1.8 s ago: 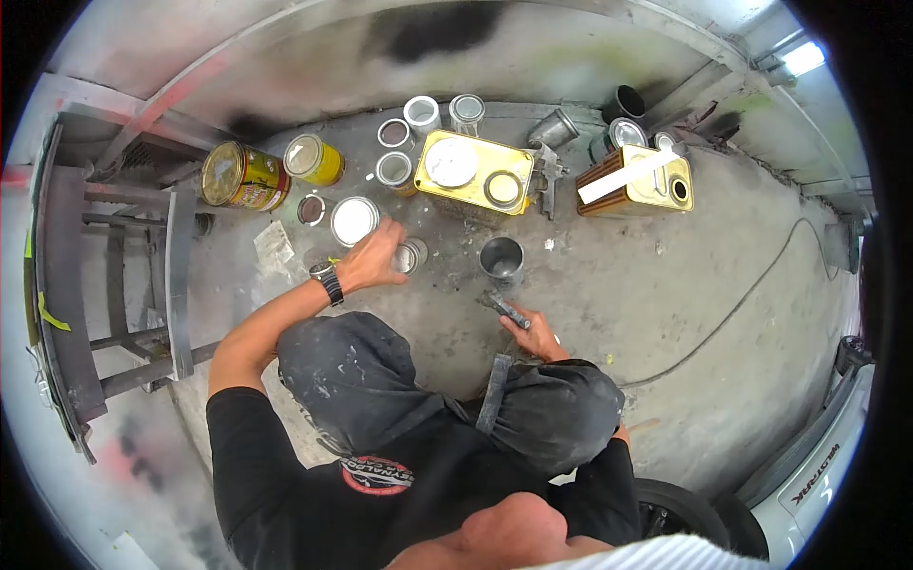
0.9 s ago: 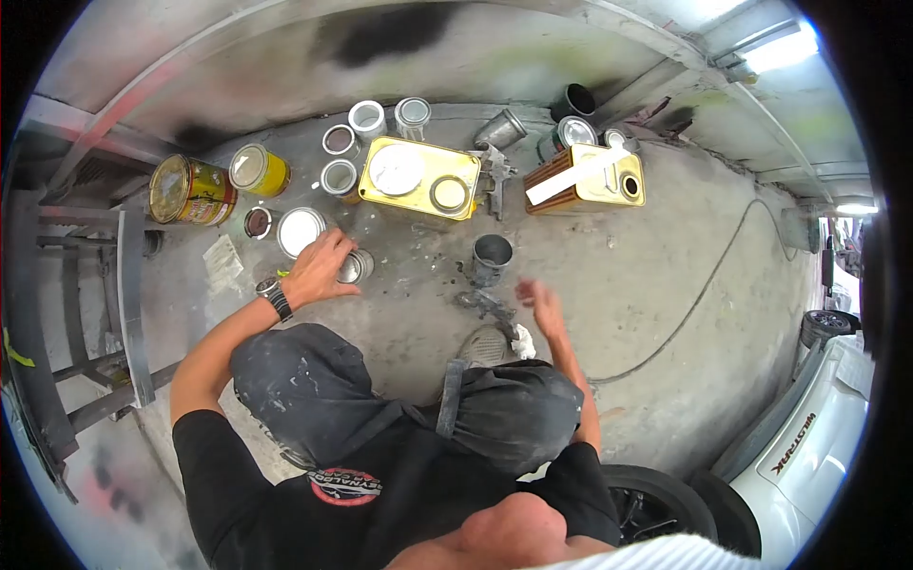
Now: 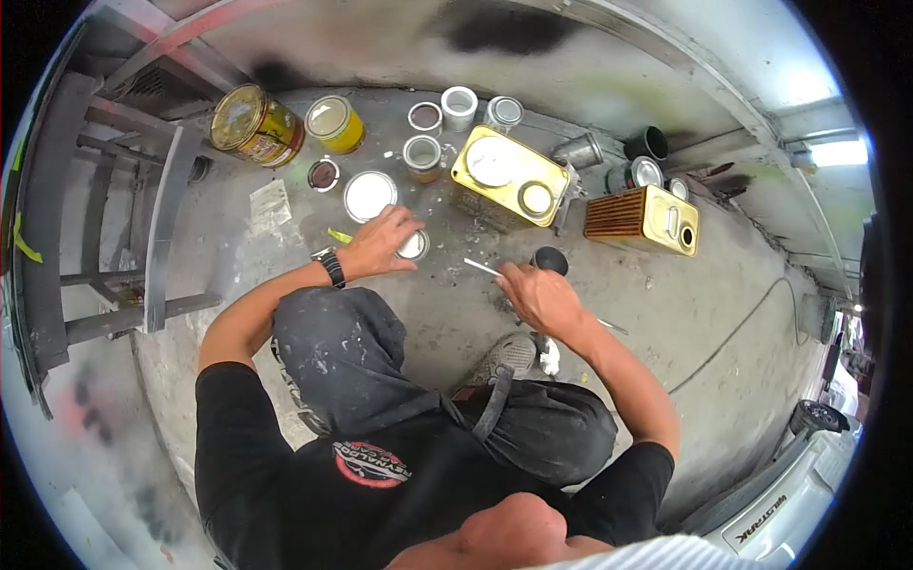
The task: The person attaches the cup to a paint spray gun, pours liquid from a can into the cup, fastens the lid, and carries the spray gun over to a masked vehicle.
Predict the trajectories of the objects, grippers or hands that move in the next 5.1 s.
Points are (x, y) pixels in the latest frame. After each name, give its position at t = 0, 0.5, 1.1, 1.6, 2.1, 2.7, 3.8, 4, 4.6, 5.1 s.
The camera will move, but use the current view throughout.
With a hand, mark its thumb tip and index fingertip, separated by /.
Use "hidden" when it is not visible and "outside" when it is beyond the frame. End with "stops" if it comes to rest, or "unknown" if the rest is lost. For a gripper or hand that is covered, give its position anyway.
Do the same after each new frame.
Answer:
grey paint spray gun with cup: (548, 268) (548, 268) (548, 268) (548, 268) (548, 268) (548, 268) (538, 296) (525, 315) (479, 313) (482, 315)
small blue and yellow can: (415, 245) (415, 245) (415, 245) (415, 245) (415, 245) (415, 245) (435, 224) (446, 247) (454, 288) (457, 291)
small round metal can lid: (411, 244) (411, 244) (411, 244) (408, 241) (393, 231) (372, 194) (388, 198) stops
long flat metal mixing stick: (535, 291) (450, 246) (454, 258) (438, 258) (514, 285) (684, 228) stops
long dark air hose: (742, 322) (742, 322) (742, 322) (742, 322) (742, 322) (742, 322) (718, 358) (724, 343) (715, 341) (714, 346)
left hand: (410, 266)/(422, 225) (411, 267)/(422, 224) (411, 266)/(421, 224) (409, 265)/(416, 226) (405, 251)/(395, 211) (404, 269)/(424, 211) (440, 250)/(443, 189) (449, 286)/(466, 217) (454, 319)/(485, 255) (459, 326)/(495, 264)
right hand: (502, 283)/(512, 272) (451, 246)/(461, 254) (452, 250)/(459, 274) (433, 257)/(448, 270) (461, 266)/(469, 271) (661, 207)/(676, 192) (524, 333)/(529, 318) (514, 345)/(517, 320) (485, 341)/(483, 310) (486, 343)/(484, 313)

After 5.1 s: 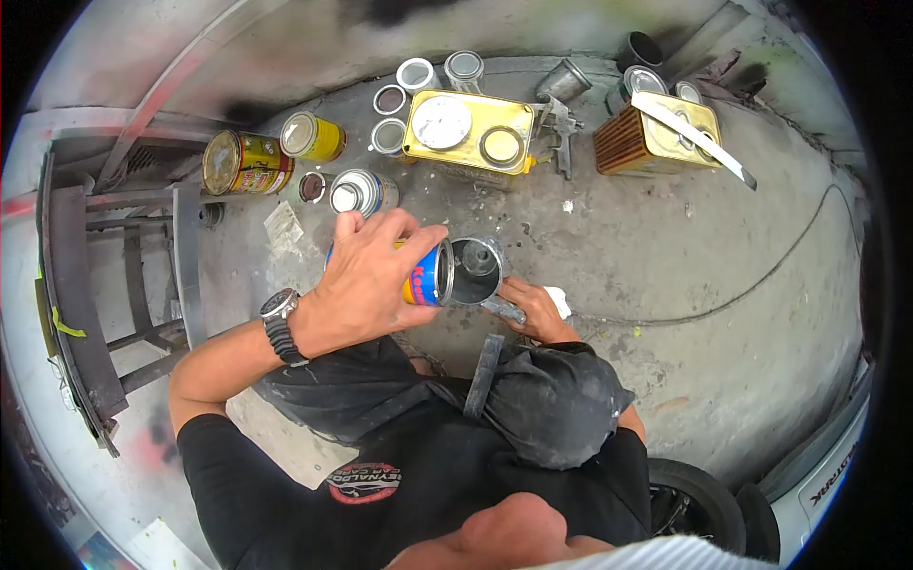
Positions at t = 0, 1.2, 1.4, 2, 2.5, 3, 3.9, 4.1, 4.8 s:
grey paint spray gun with cup: (481, 288) (497, 275) (510, 267) (505, 274) (512, 272) (503, 274) (453, 248) stops
small blue and yellow can: (421, 272) (410, 233) (415, 209) (403, 206) stops
small round metal can lid: (347, 195) (347, 195) (347, 195) (347, 195) (357, 199) (396, 207) stops
long dark air hose: (763, 281) (775, 291) (781, 295) (782, 273) (776, 284) (777, 285) (770, 274) (771, 271) (782, 281)
left hand: (425, 309)/(442, 235) (408, 266)/(409, 204) (410, 235)/(410, 186) (418, 137)/(401, 104) (369, 221)/(364, 178) (398, 233)/(394, 202) (423, 259)/(422, 263) (423, 261)/(421, 266) (421, 267)/(420, 270)
right hand: (502, 315)/(489, 284) (509, 307)/(505, 279) (510, 300)/(516, 279) (508, 304)/(510, 283) (512, 305)/(517, 284) (508, 309)/(511, 286) (463, 293)/(466, 261) (463, 293)/(466, 264) (462, 296)/(468, 269)

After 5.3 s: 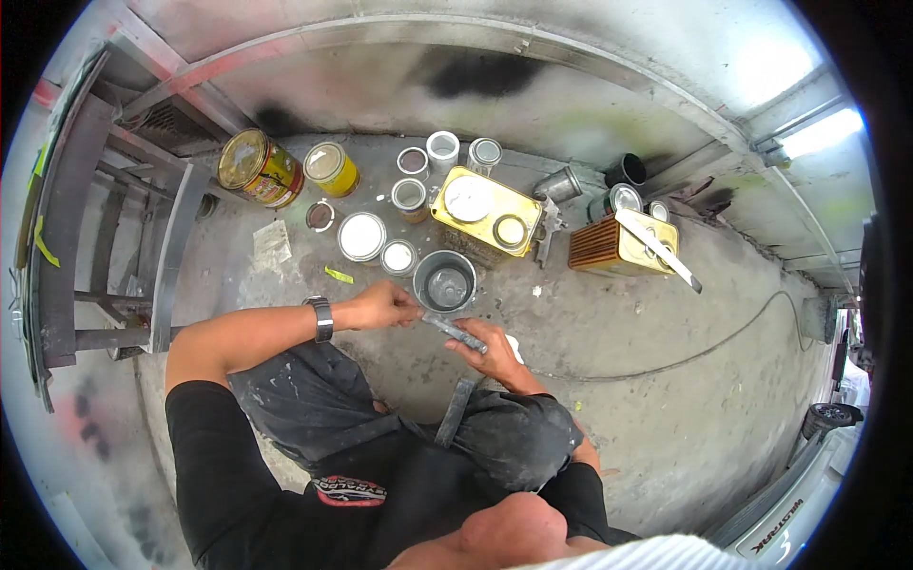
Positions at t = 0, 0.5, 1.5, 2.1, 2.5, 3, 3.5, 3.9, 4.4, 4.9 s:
grey paint spray gun with cup: (445, 304) (446, 305) (443, 303) (446, 303) (449, 305) (449, 306) (457, 307) (459, 305) (481, 303) (617, 363)
long dark air hose: (713, 346) (716, 349) (712, 347) (713, 348) (715, 349) (715, 352) (718, 345) (716, 344) (714, 344) (701, 384)
left hand: (419, 315)/(414, 317) (422, 316)/(417, 318) (420, 314)/(417, 316) (420, 314)/(419, 315) (419, 314)/(418, 315) (423, 314)/(419, 317) (426, 319)/(420, 322) (428, 313)/(424, 316) (432, 312)/(429, 308) (433, 321)/(435, 308)
right hand: (446, 347)/(453, 326) (448, 348)/(456, 327) (448, 346)/(458, 326) (449, 345)/(457, 326) (449, 346)/(457, 325) (451, 347)/(458, 327) (456, 348)/(463, 329) (454, 345)/(462, 325) (468, 343)/(476, 322) (590, 379)/(585, 383)

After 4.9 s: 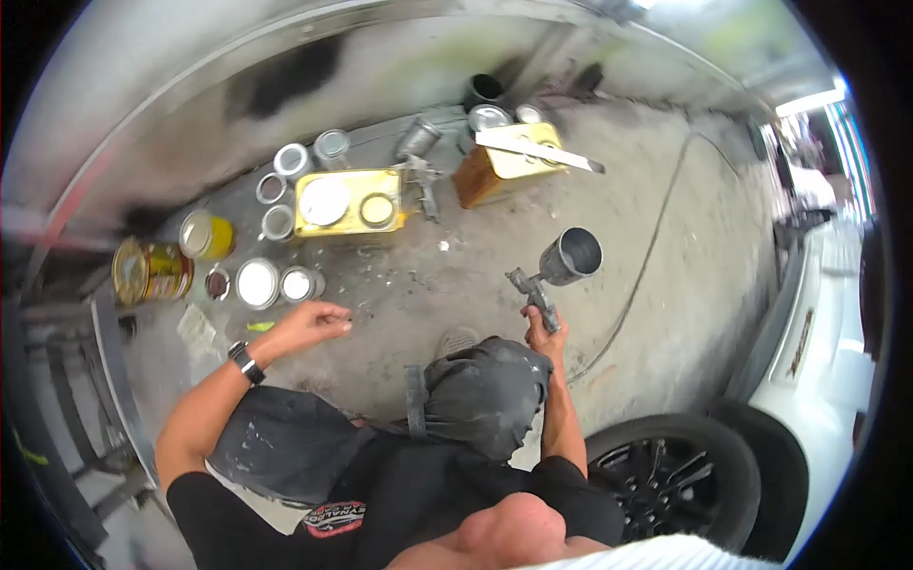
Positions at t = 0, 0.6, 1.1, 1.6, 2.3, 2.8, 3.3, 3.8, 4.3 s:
grey paint spray gun with cup: (549, 278) (568, 275) (565, 278) (567, 282) (502, 278) (472, 287) (472, 271) (544, 169) (521, 113)
round white spray cup lid: (324, 201) (324, 201) (326, 201) (319, 203) (481, 242) (468, 248) (470, 218) (579, 91) (566, 30)
long dark air hose: (645, 259) (662, 281) (663, 283) (664, 282) (673, 271) (668, 274) (670, 264) (697, 227) (686, 222)
left hand: (348, 329)/(348, 315) (359, 325)/(356, 305) (353, 235)/(355, 189) (340, 225)/(346, 188) (500, 275)/(524, 215) (483, 281)/(506, 236) (499, 247)/(510, 193) (503, 195)/(470, 127) (511, 266)/(516, 257)
right hand: (529, 306)/(528, 311) (552, 296)/(548, 305) (549, 300)/(545, 309) (551, 304)/(548, 313) (490, 320)/(500, 295) (474, 323)/(481, 295) (463, 318)/(464, 287) (556, 200)/(504, 215) (529, 141)/(485, 176)

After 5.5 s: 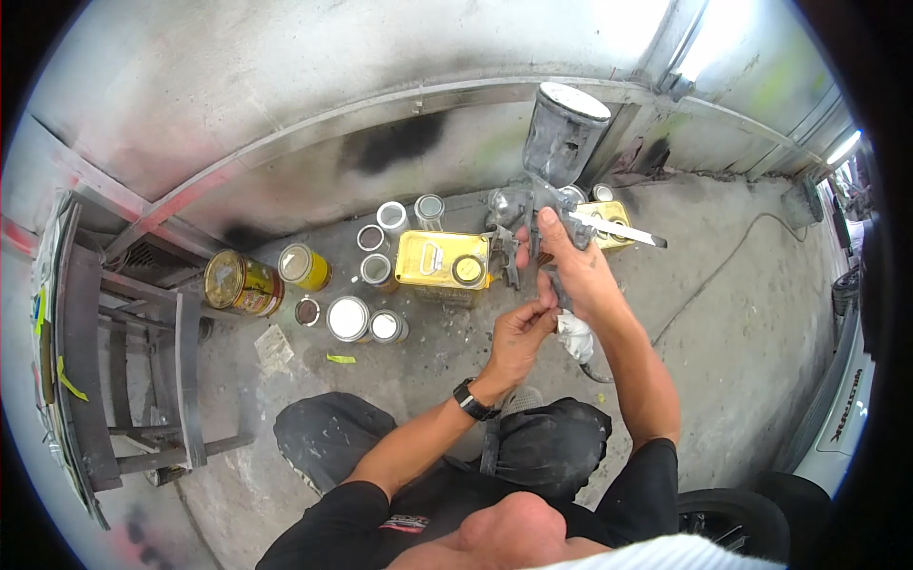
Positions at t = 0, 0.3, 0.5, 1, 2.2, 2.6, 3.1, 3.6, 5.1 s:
long dark air hose: (709, 279) (707, 274) (702, 263) (686, 207) hidden hidden hidden hidden hidden
left hand: (553, 314)/(559, 302) (549, 308)/(555, 294) (545, 303)/(550, 288) (533, 292)/(536, 281) unknown
right hand: (547, 208)/(524, 239) (539, 204)/(521, 235) (534, 201)/(518, 228) (523, 195)/(512, 214) unknown

